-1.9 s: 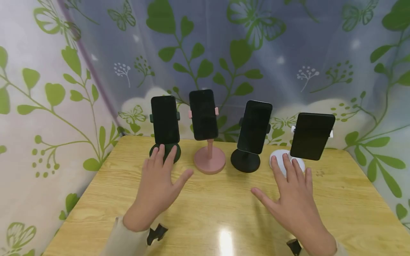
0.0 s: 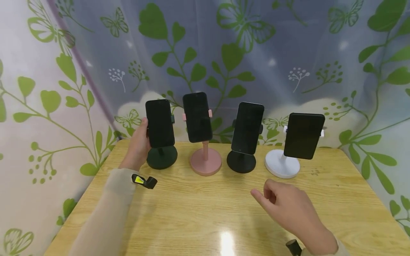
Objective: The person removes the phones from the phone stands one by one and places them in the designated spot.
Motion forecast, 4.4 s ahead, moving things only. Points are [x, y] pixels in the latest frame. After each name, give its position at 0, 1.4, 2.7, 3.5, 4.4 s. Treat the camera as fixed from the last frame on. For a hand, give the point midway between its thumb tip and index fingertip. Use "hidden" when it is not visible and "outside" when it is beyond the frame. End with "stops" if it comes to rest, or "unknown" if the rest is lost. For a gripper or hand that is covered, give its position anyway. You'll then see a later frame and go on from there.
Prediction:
dark green phone stand: [162, 153] [168, 175] [211, 210] [213, 216] [210, 206]
black smartphone: [160, 124] [162, 142] [238, 181] [238, 193] [235, 189]
left hand: [154, 119] [152, 133] [221, 173] [235, 175] [216, 180]
right hand: [256, 192] [254, 177] [248, 166] [244, 171] [243, 170]

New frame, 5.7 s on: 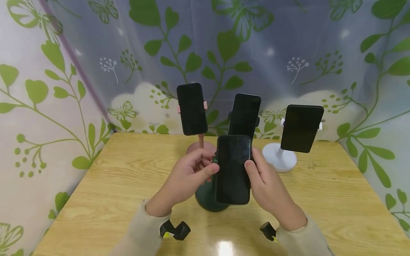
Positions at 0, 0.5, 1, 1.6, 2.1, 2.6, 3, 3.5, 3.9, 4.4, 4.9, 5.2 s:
black smartphone: [233, 169] [233, 170] [234, 170] [233, 171] [233, 175] [236, 174] stops
left hand: [217, 162] [217, 164] [218, 162] [218, 162] [219, 165] [220, 167] [220, 169] [220, 168] [219, 169] [214, 170] stops
right hand: [241, 152] [241, 154] [242, 154] [229, 131] [224, 152] [228, 150] [227, 151] stops

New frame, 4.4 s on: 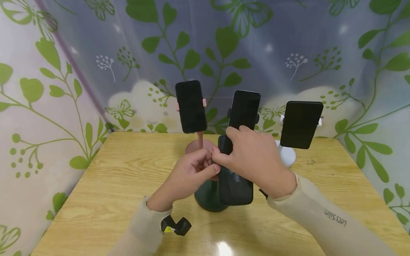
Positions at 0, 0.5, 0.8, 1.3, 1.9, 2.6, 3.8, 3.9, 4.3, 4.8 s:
black smartphone: [235, 174] [237, 174] [236, 175] [237, 175] [237, 175] [237, 178] [238, 181] [239, 181] [239, 181] [239, 186]
right hand: [225, 150] [225, 150] [224, 150] [226, 150] [227, 150] [227, 153] [226, 155] [226, 155] [226, 156] [226, 160]

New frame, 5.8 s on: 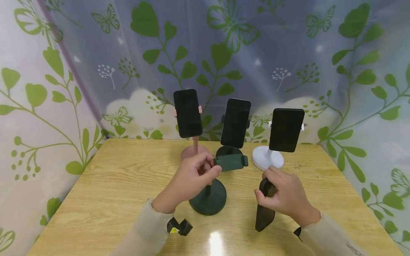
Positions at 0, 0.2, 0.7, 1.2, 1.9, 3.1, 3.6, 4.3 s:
right hand: [258, 184] [257, 186] [251, 183] [248, 181] [248, 180] [247, 171] [249, 152] [241, 158]

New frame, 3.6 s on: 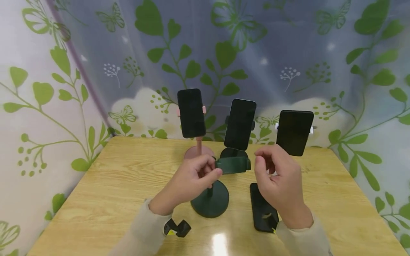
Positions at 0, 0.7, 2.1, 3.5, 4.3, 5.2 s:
dark green phone stand: [210, 193] [212, 190] [212, 190] [199, 185] [151, 159] [154, 151]
left hand: [218, 171] [219, 169] [221, 171] [197, 154] [149, 125] [150, 125]
right hand: [253, 155] [245, 161] [242, 159] [243, 156] [240, 158] [239, 161]

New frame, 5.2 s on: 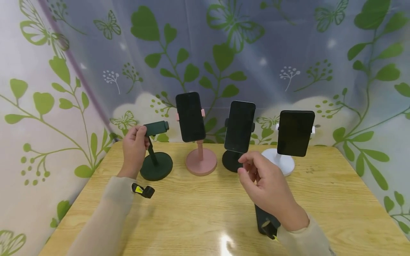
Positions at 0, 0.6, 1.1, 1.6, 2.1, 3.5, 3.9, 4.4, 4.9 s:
dark green phone stand: [153, 156] [151, 151] [149, 148] stops
pink phone stand: [201, 153] [201, 153] [201, 153] [201, 153] [203, 151] [219, 199] [218, 210] [215, 213] [217, 206]
black smartphone with rounded corners: [191, 117] [191, 117] [191, 117] [191, 117] [191, 117] [214, 153] [237, 173] [233, 179] [227, 171]
left hand: [150, 129] [145, 125] [147, 129] [180, 128] [182, 117] [197, 147] [215, 169] [215, 177] [212, 169]
right hand: [238, 165] [246, 160] [249, 161] [250, 164] [244, 160] [239, 162] [251, 176] [241, 169] [236, 162]

